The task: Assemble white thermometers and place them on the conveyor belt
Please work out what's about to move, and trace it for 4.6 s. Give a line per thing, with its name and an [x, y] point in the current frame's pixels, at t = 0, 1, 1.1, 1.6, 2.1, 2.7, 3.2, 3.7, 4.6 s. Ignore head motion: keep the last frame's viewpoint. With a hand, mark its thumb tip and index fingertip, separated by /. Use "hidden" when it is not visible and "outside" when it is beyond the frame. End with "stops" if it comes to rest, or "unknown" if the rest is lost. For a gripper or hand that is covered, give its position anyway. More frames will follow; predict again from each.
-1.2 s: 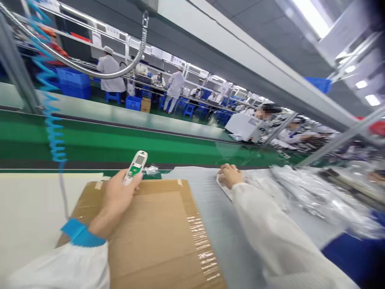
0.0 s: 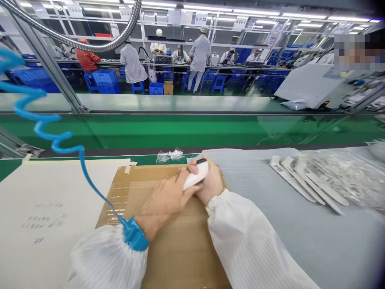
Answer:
white thermometer body: [196, 174] [183, 168] [187, 166] [178, 164] [179, 179] [178, 180] [179, 180] [176, 180] hidden
left hand: [195, 182]/[192, 169] [183, 177]/[181, 162] [181, 175]/[181, 165] [179, 170]/[178, 165] [196, 194]/[189, 172] [194, 197]/[189, 173] [194, 195]/[189, 174] [193, 192]/[188, 171] unknown
right hand: [202, 148]/[194, 160] [196, 152]/[192, 156] [199, 152]/[195, 154] [197, 147]/[186, 152] [194, 149]/[180, 157] [193, 149]/[180, 158] [194, 150]/[181, 157] [193, 149]/[180, 158] [185, 160]/[181, 159]

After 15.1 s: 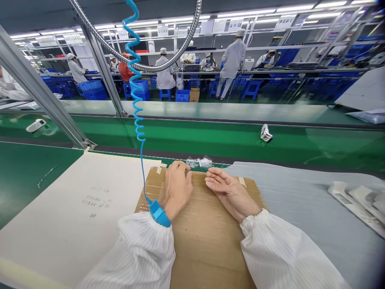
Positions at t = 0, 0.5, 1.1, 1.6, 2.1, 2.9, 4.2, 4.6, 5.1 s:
white thermometer body: [266, 133] [266, 133] [266, 133] [266, 133] [266, 133] [266, 133] [266, 133] [266, 133] [181, 125]
left hand: [188, 173]/[190, 171] [188, 173]/[191, 172] [188, 173]/[191, 172] [188, 173]/[190, 173] [188, 173]/[190, 174] [188, 173]/[191, 175] [188, 172]/[190, 173] [188, 172]/[186, 162] [184, 171]/[183, 162]
right hand: [208, 182]/[210, 171] [208, 182]/[211, 171] [208, 182]/[210, 171] [208, 182]/[210, 171] [208, 182]/[210, 171] [208, 182]/[210, 171] [207, 182]/[210, 171] [202, 151]/[201, 145] [187, 132]/[188, 130]

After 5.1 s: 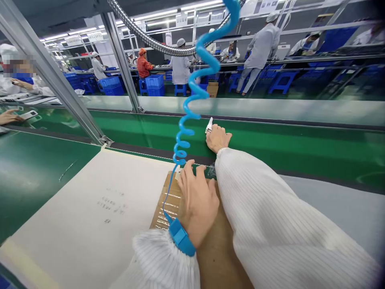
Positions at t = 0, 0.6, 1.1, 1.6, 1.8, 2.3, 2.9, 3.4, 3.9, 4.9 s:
white thermometer body: [209, 126] [243, 186] [213, 178] [212, 172] [211, 172] [227, 177] [236, 181] [248, 178] [260, 192] [250, 198]
white thermometer front cover: hidden hidden outside outside outside outside [310, 233] hidden [358, 252] hidden
left hand: [209, 181]/[208, 171] [223, 175]/[221, 170] [209, 174]/[210, 177] [204, 169]/[205, 175] [208, 171]/[207, 175] [234, 181]/[225, 178] [249, 198]/[237, 191] [240, 185]/[238, 174] [260, 207]/[259, 186] [275, 214]/[263, 184]
right hand: [210, 132]/[210, 130] [240, 145]/[226, 148] [235, 176]/[235, 184] [287, 180]/[279, 175] outside outside [273, 197]/[262, 178] [277, 195]/[259, 183] [283, 187]/[258, 185] [281, 184]/[251, 188]

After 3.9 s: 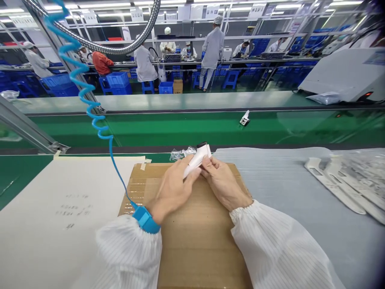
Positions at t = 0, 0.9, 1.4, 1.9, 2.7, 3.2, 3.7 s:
white thermometer body: [197, 160] [194, 167] [193, 161] [148, 145] [126, 132] stops
white thermometer body: [244, 119] [244, 119] [244, 119] [244, 119] [244, 119] [196, 119] hidden
left hand: [198, 170]/[199, 157] [204, 171]/[200, 154] [190, 159]/[194, 171] [155, 150]/[151, 148] [158, 155]/[157, 147] [167, 165]/[169, 162] [165, 160]/[165, 154]
right hand: [207, 152]/[198, 156] [205, 150]/[191, 158] [203, 154]/[192, 148] [192, 163]/[190, 156] [193, 166]/[192, 158] [195, 128]/[195, 122] unknown

